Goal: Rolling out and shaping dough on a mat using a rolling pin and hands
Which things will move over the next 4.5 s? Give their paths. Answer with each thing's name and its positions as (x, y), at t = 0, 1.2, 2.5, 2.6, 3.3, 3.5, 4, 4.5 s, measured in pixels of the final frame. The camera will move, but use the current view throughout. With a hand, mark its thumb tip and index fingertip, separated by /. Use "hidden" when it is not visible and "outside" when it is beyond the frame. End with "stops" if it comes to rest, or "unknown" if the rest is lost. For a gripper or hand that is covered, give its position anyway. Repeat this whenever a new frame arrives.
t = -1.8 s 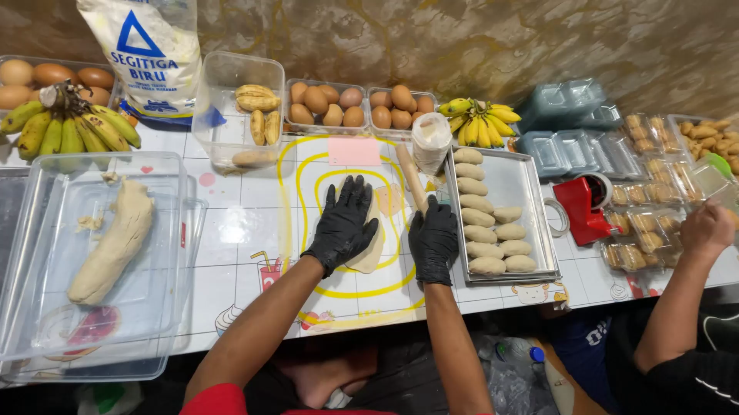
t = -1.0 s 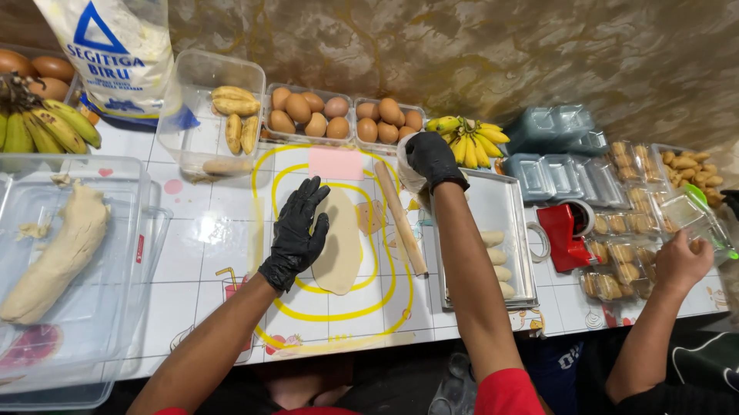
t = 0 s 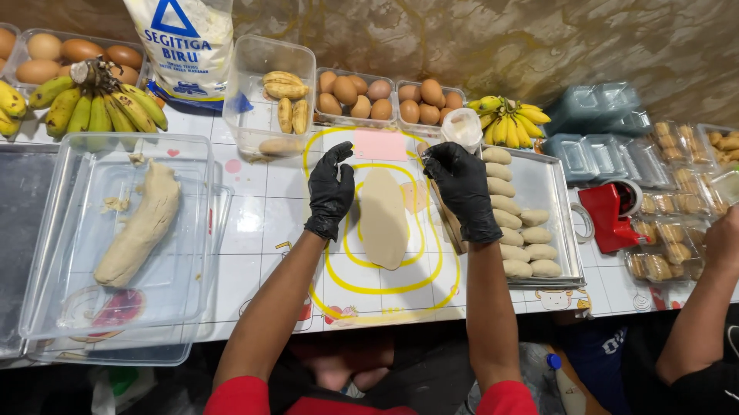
left hand: (345, 166)/(351, 144) (336, 159)/(342, 149) (330, 157)/(338, 148) (332, 158)/(339, 150) (360, 198)/(369, 169) (356, 217)/(363, 184) (383, 281)/(385, 239) (407, 215)/(403, 177)
right hand: (424, 158)/(426, 154) (365, 210)/(366, 179) (380, 285)/(373, 238) (379, 252)/(374, 208) (385, 261)/(378, 229) (386, 256)/(381, 226) (395, 244)/(393, 221) (429, 223)/(420, 209)

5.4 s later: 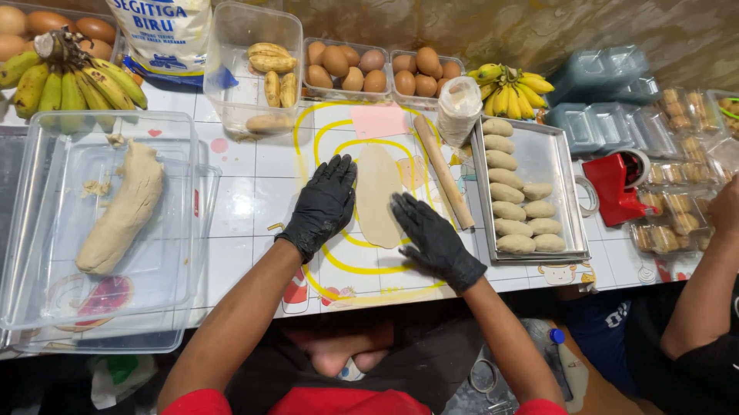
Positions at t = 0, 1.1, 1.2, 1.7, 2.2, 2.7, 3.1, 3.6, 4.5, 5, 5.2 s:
left hand: (351, 193)/(355, 167) (352, 186)/(351, 162) (352, 185)/(351, 161) (348, 185)/(350, 161) (344, 185)/(346, 162) (344, 183)/(347, 163) (344, 183)/(347, 161) (343, 181)/(345, 161) stops
right hand: (397, 251)/(390, 205) (454, 94)/(463, 92) (454, 91)/(462, 92) (439, 145)/(441, 139) (411, 182)/(414, 175) (399, 188)/(398, 172) (366, 211)/(381, 167) (379, 216)/(386, 169) (355, 251)/(358, 195) (347, 208)/(360, 159) (356, 275)/(358, 214)

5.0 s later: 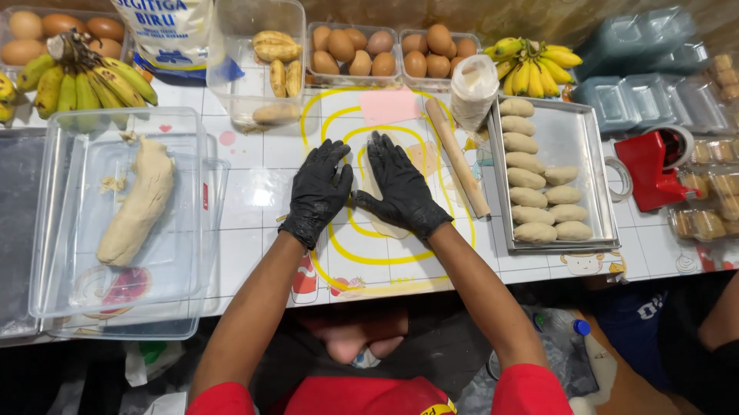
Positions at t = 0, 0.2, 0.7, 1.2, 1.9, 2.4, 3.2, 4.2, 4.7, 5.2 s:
wooden rolling pin: (456, 157) (456, 157) (456, 157) (456, 157) (456, 157) (456, 157) (379, 135) (378, 146) (382, 183) (383, 185)
left hand: (348, 167)/(349, 145) (345, 168)/(347, 147) (344, 167)/(346, 145) (342, 165)/(344, 146) (343, 167)/(344, 148) (344, 166)/(345, 147) (334, 157)/(327, 126) (326, 161)/(313, 118) (334, 166)/(332, 126) (337, 162)/(334, 126)
right hand: (355, 198)/(367, 148) (363, 266)/(364, 205) (351, 219)/(353, 162) (367, 181)/(379, 134) (382, 190)/(390, 146) (431, 202)/(435, 175) (383, 148)/(378, 124) (353, 151)/(374, 112) (365, 248)/(381, 181) (369, 241)/(379, 183)

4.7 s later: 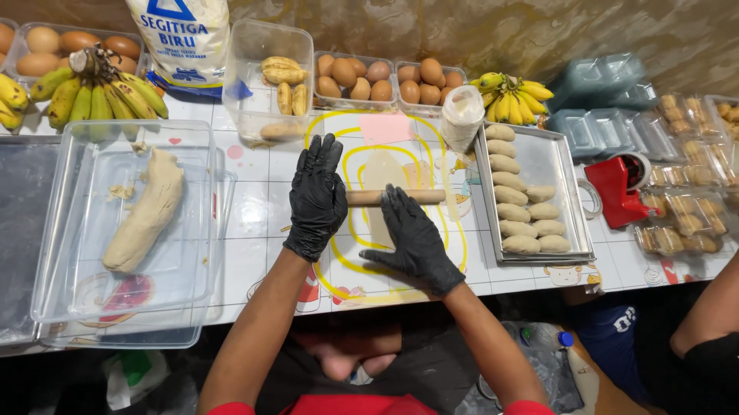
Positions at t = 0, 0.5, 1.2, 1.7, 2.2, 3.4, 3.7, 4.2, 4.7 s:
wooden rolling pin: (382, 197) (384, 199) (382, 183) (386, 206) (386, 223) (388, 238) (381, 209) (385, 211) (386, 222)
left hand: (339, 179)/(340, 142) (341, 177)/(340, 143) (355, 166)/(345, 123) (365, 195)/(348, 163) (367, 228)/(353, 194) (364, 252)/(356, 216) (360, 187)/(349, 152) (365, 185)/(348, 151) (370, 209)/(352, 173)
right hand: (365, 258)/(382, 195) (369, 252)/(380, 197) (390, 164)/(405, 134) (392, 213)/(412, 170) (399, 257)/(419, 201) (401, 273)/(426, 215) (394, 200)/(413, 165) (396, 197)/(415, 163) (400, 212)/(412, 171)

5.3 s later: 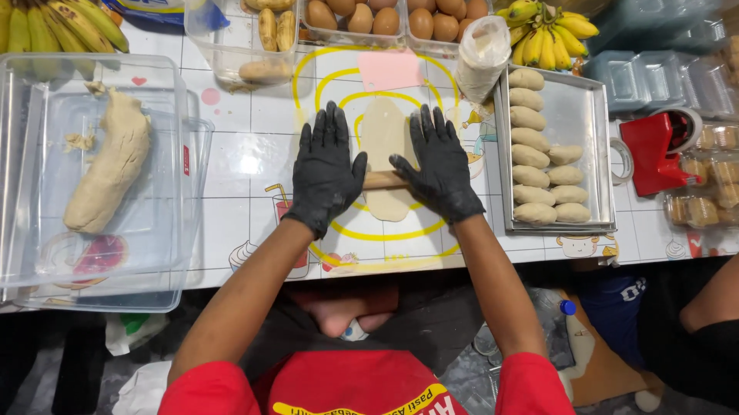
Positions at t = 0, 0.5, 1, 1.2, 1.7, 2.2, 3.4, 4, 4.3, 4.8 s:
wooden rolling pin: (381, 180) (384, 189) (386, 207) (383, 190) (390, 182) (388, 192) (385, 114) (381, 89) (382, 88) (386, 82)
left hand: (364, 156)/(343, 113) (369, 171)/(349, 127) (373, 204)/(356, 160) (371, 168)/(352, 125) (375, 151)/(361, 106) (377, 160)/(369, 119) (362, 59)/(350, 18) (374, 16)/outside (385, 130)/(387, 105) (387, 145)/(384, 108)
right hand: (392, 164)/(412, 114) (395, 180)/(417, 135) (394, 222)/(420, 166) (390, 174)/(418, 126) (402, 150)/(429, 109) (401, 203)/(424, 159) (406, 67)/(425, 33) (403, 51)/(423, 7) (417, 42)/(427, 2) (408, 103)/(412, 81)

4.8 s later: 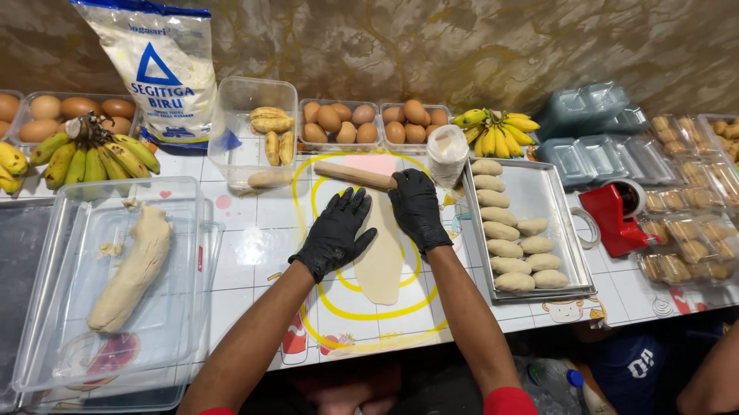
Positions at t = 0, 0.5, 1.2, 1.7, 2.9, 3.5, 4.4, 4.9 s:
wooden rolling pin: (369, 179) (369, 165) (362, 155) stops
pink dough scraper: (372, 164) (372, 164) (372, 164) (372, 164) (366, 173) (361, 171) (407, 195) (403, 192)
left hand: (374, 230)/(370, 199) (375, 225)/(368, 193) (360, 208)/(353, 175) (345, 197)/(343, 179) (353, 201)/(339, 181) (343, 185)/(336, 163) (376, 232)/(373, 202) (382, 235)/(380, 204)
right hand: (391, 192)/(393, 174) (390, 173)/(386, 154) (376, 177)/(394, 175) (390, 186)/(387, 174) (403, 169)/(401, 171) (380, 179)/(382, 164) (421, 210)/(425, 202) (409, 206)/(422, 174)

